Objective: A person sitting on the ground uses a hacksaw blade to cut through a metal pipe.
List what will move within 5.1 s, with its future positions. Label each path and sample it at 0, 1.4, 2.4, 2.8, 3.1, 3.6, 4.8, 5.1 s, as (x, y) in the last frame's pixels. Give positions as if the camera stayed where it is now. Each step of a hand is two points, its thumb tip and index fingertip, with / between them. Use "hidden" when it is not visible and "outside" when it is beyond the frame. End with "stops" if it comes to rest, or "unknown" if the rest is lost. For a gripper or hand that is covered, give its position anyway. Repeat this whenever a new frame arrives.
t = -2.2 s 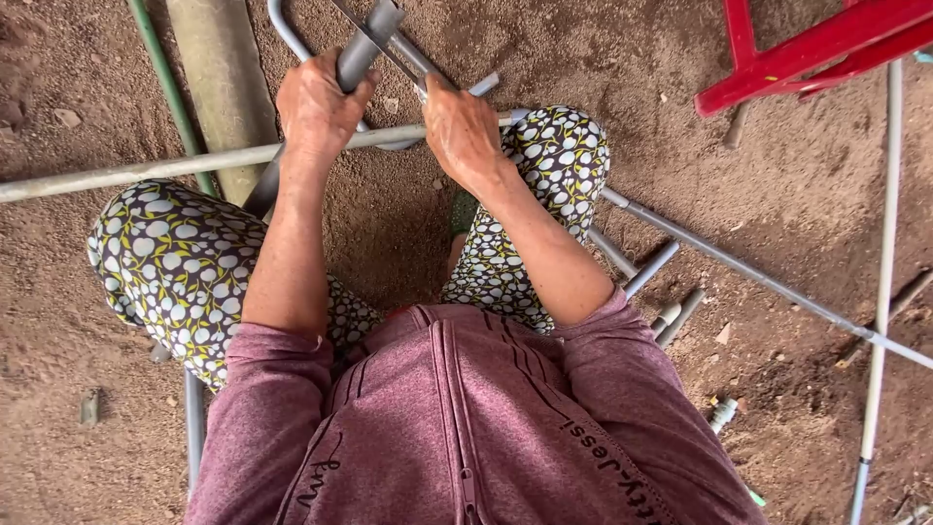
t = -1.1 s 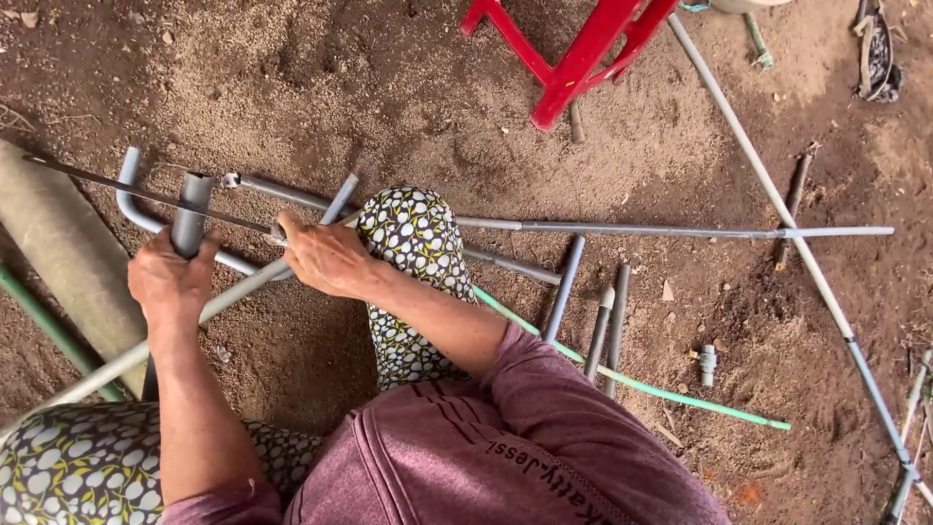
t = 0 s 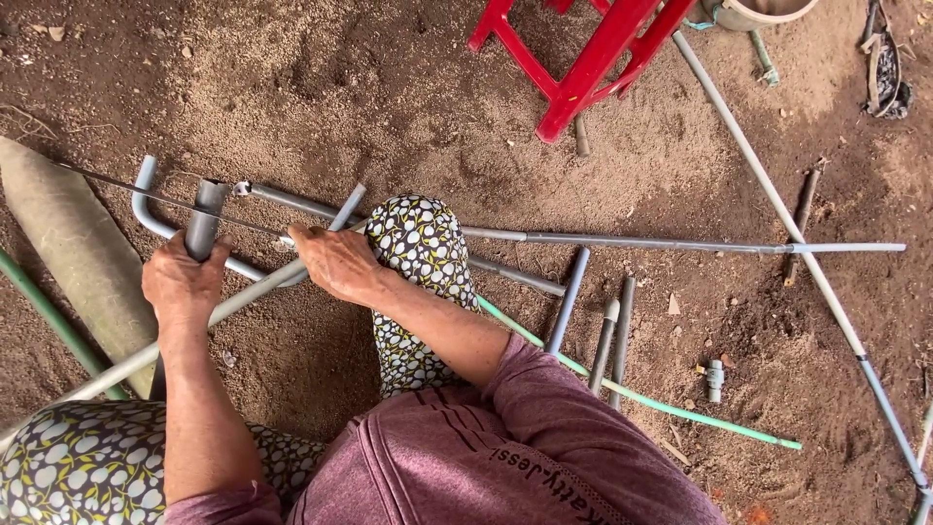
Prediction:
short thick gray pipe: (181, 299) (195, 343) (209, 336) (209, 336) (207, 333) (204, 330) stops
hacksaw blade with wrapped end: (181, 203) (202, 134) (172, 143) (178, 142) (183, 137) stops
left hand: (225, 242)/(199, 243) (254, 263)/(237, 259) (266, 266)/(252, 258) (266, 266)/(252, 257) (266, 265)/(249, 251) (264, 265)/(252, 261) (258, 264)/(250, 266) (257, 265)/(247, 269)
right hand: (295, 241)/(304, 236) (253, 234)/(254, 231) (240, 235)/(235, 243) (248, 234)/(249, 243) (258, 233)/(254, 244) (285, 197)/(272, 215) (236, 241)/(229, 243) (230, 244)/(224, 242)

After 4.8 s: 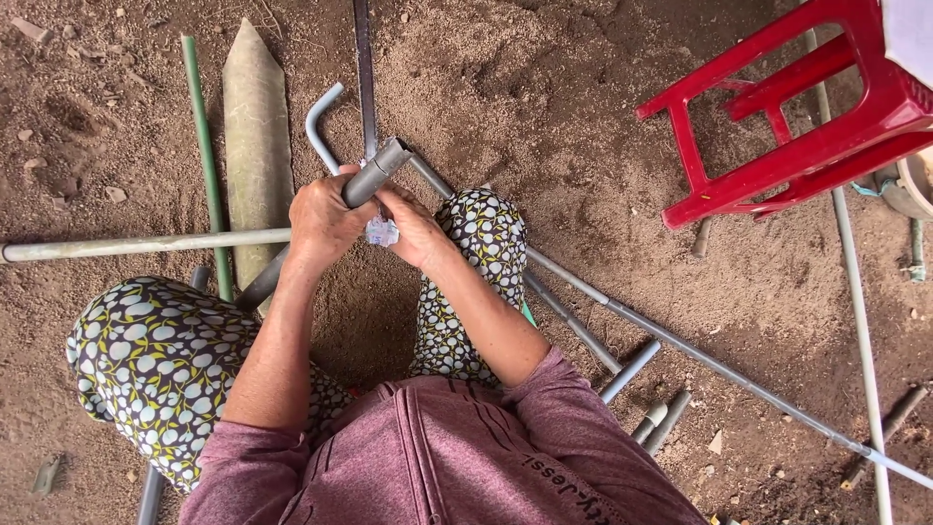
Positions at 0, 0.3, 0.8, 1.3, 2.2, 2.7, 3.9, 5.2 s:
hacksaw blade with wrapped end: (364, 80) (368, 81) (378, 81) (384, 79) (381, 81) (394, 82) (431, 90) (398, 103)
right hand: (366, 178)/(359, 178) (361, 178)/(356, 175) (372, 178)/(360, 170) (378, 180)/(374, 172) (373, 182)/(375, 181) (391, 172)/(386, 187) (439, 173)/(421, 185) (440, 189)/(445, 168)

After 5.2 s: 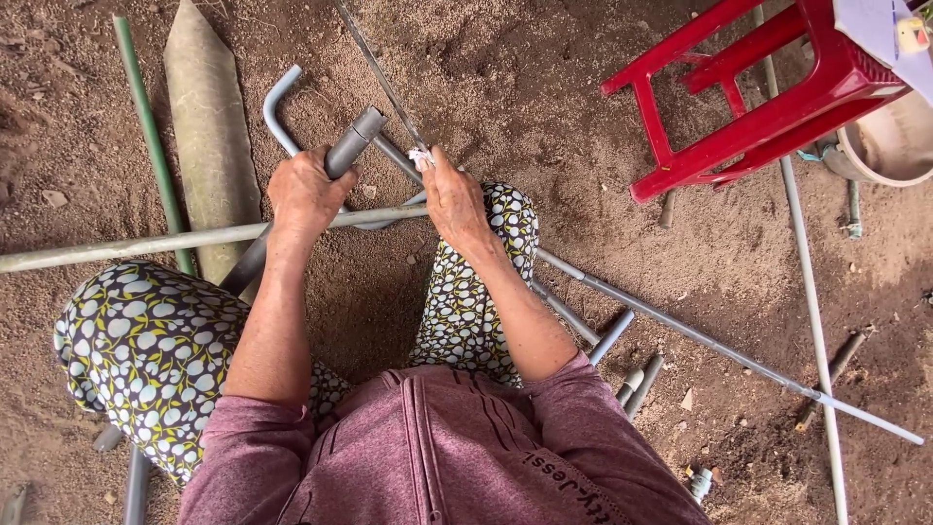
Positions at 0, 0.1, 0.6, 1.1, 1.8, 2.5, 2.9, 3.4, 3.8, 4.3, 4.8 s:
hacksaw blade with wrapped end: (382, 79) (383, 76) (344, 98) (336, 108) (312, 89) (297, 76) (278, 63) (291, 77) stops
left hand: (354, 176)/(339, 172) (353, 176)/(337, 172) (353, 174)/(341, 163) (354, 171)/(341, 167) (344, 165)/(332, 161) (339, 166)/(324, 158) (329, 157)/(315, 150) (351, 178)/(340, 178) (347, 173)/(331, 164) (338, 168)/(318, 152) (345, 165)/(322, 161)
right hand: (429, 168)/(433, 147) (430, 166)/(433, 143) (420, 177)/(416, 169) (416, 180)/(411, 177) (400, 163)/(395, 162) (390, 154)/(384, 149) (373, 149)/(377, 146) (379, 159)/(385, 151) (376, 161)/(383, 155) (377, 158)/(381, 149) (384, 155)/(381, 143)

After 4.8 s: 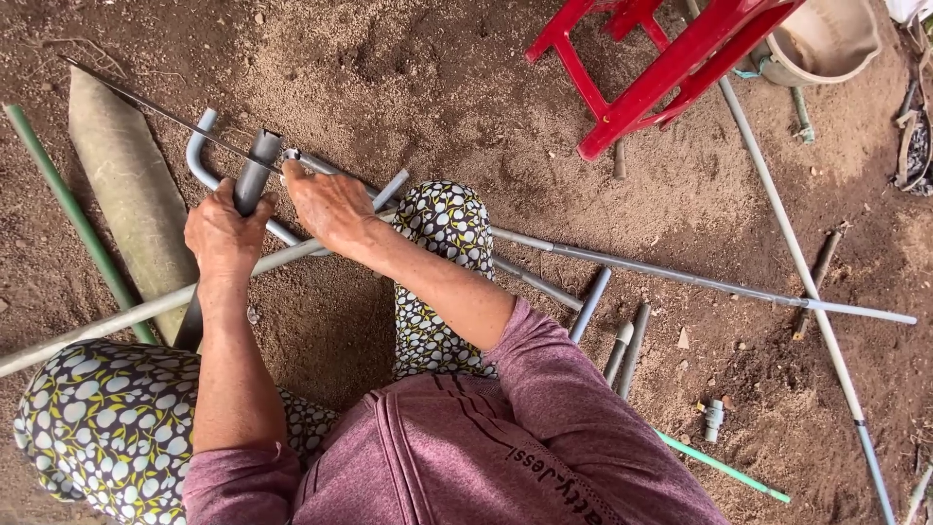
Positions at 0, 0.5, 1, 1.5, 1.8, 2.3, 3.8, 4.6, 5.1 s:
short thick gray pipe: (217, 262) (218, 265) (199, 259) (208, 261) (197, 258) (200, 263) (216, 259) (220, 263) (219, 273)
hacksaw blade with wrapped end: (185, 124) (182, 126) (185, 133) (193, 132) (192, 136) (195, 140) (213, 141) (223, 140) (237, 146)
left hand: (272, 199)/(247, 201) (272, 201)/(248, 206) (248, 200)/(229, 191) (264, 202)/(243, 197) (254, 201)/(229, 192) (254, 201)/(236, 200) (265, 205)/(247, 203) (265, 202)/(254, 206) (270, 198)/(256, 202)
right hand: (307, 180)/(301, 169) (308, 186)/(303, 176) (301, 184)/(306, 181) (307, 186)/(303, 176) (316, 191)/(312, 182) (312, 190)/(309, 179) (312, 189)/(311, 185) (312, 190)/(312, 173) (315, 183)/(320, 180)

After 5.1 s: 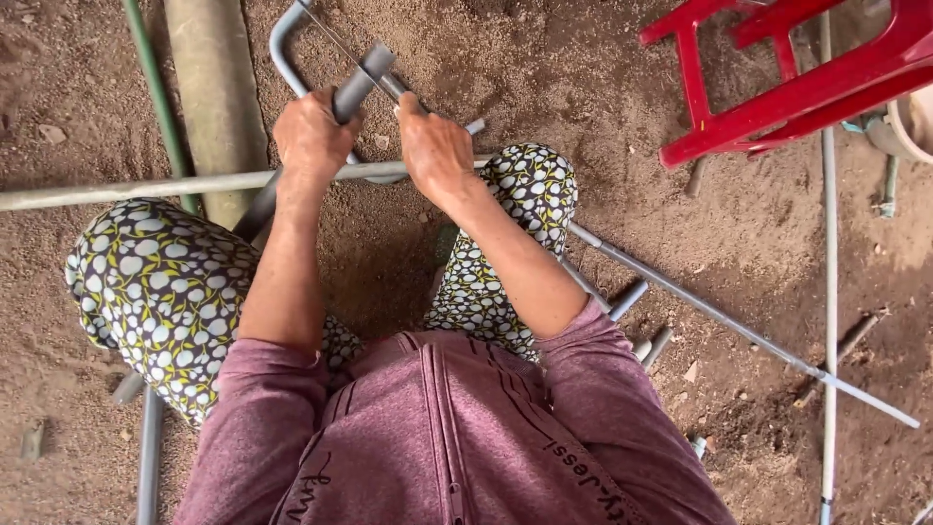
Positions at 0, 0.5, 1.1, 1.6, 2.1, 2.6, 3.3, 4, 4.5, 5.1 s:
short thick gray pipe: (284, 175) (276, 184) (268, 178) (280, 185) (280, 185) (277, 176) (265, 168) (268, 165) (266, 168) (288, 183)
hacksaw blade with wrapped end: (343, 48) (329, 62) (330, 60) (337, 60) (319, 55) (317, 47) (327, 61) (322, 54) (321, 60) (349, 69)
left hand: (354, 113)/(339, 113) (341, 125)/(321, 114) (322, 112)/(311, 105) (341, 124)/(330, 118) (341, 126)/(321, 109) (340, 123)/(326, 111) (301, 90)/(313, 93) (328, 111)/(313, 99) (328, 117)/(314, 109) (358, 130)/(350, 125)
right hand: (408, 111)/(413, 110) (425, 140)/(420, 139) (419, 136)/(415, 133) (417, 134)/(413, 134) (407, 129)/(404, 129) (411, 126)/(407, 123) (421, 141)/(416, 135) (409, 129)/(406, 125) (408, 132)/(414, 123) (416, 128)/(416, 119)

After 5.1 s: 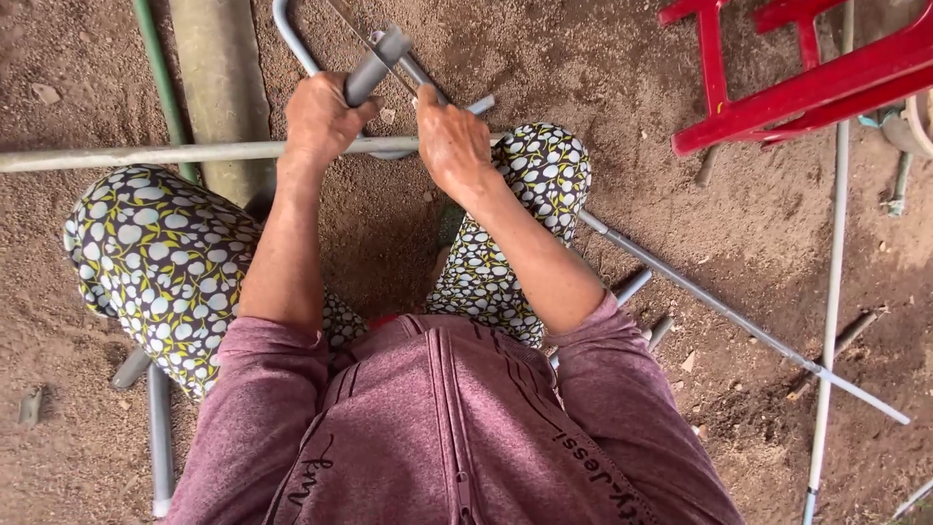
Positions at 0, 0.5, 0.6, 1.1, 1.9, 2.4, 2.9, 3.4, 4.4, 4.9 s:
short thick gray pipe: (296, 157) (292, 151) (286, 146) (284, 146) (301, 166) (302, 162) (293, 156) (298, 162) (183, 158) (322, 127)
hacksaw blade with wrapped end: (364, 41) (362, 38) (360, 38) (352, 34) (355, 30) (355, 27) (356, 34) (523, 5) (467, 34) (417, 10)
left hand: (370, 106)/(362, 100) (363, 97)/(351, 93) (351, 90)/(338, 75) (344, 89)/(331, 74) (367, 117)/(357, 94) (372, 108)/(365, 85) (370, 106)/(361, 94) (369, 113)/(350, 103) (324, 68)/(304, 53) (386, 96)/(370, 89)
right hand: (431, 107)/(431, 98) (426, 104)/(433, 94) (432, 113)/(436, 93) (424, 105)/(428, 88) (427, 105)/(425, 97) (423, 98)/(426, 94) (422, 103)/(426, 89) (499, 81)/(475, 92) (459, 104)/(437, 117) (447, 117)/(455, 94)

